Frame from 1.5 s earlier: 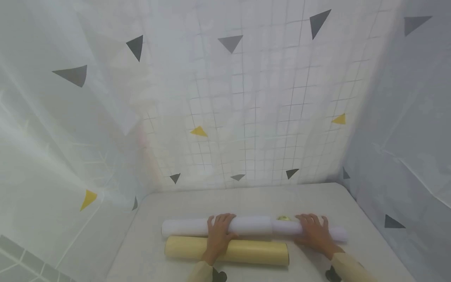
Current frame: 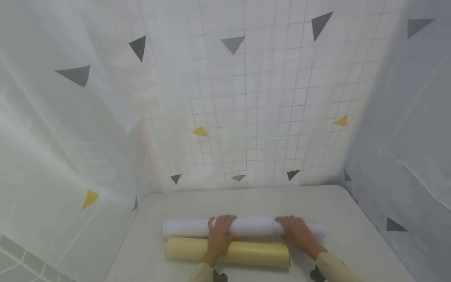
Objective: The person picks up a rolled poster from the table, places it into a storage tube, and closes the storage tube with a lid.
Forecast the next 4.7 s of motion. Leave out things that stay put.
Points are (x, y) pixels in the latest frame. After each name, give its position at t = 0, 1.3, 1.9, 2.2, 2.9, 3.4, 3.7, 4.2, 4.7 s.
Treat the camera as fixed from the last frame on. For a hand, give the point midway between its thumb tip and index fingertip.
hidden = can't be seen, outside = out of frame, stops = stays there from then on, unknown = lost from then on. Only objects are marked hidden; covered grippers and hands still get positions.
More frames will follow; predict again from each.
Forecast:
white rolled poster: (297, 230) (288, 234) (283, 231) (282, 229) (284, 227) (281, 226) (278, 226) (275, 227) hidden
right hand: (284, 228) (293, 233) (286, 231) (284, 230) (291, 222) (285, 224) (279, 225) stops

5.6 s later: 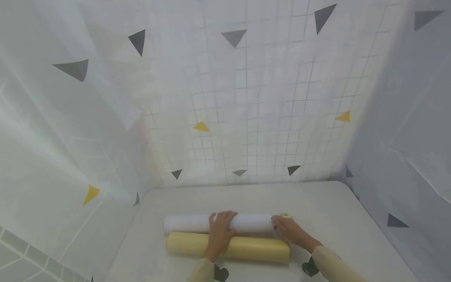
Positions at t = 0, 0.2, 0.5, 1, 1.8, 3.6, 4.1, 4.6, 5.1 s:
round gold lid: (285, 215) (285, 217) (284, 220) (283, 221) (287, 226) hidden hidden hidden hidden
right hand: (276, 219) (281, 215) (287, 220) (288, 223) (290, 225) (275, 217) (274, 214) (273, 213) (267, 213)

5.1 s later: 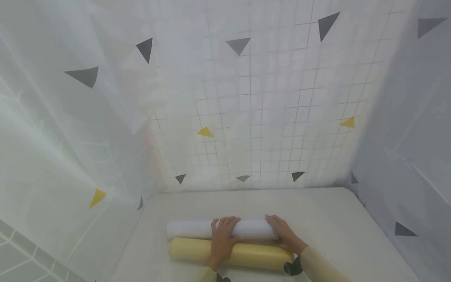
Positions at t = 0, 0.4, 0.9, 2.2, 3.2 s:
right hand: (272, 219) (271, 218) (271, 218) (269, 220) (263, 228)

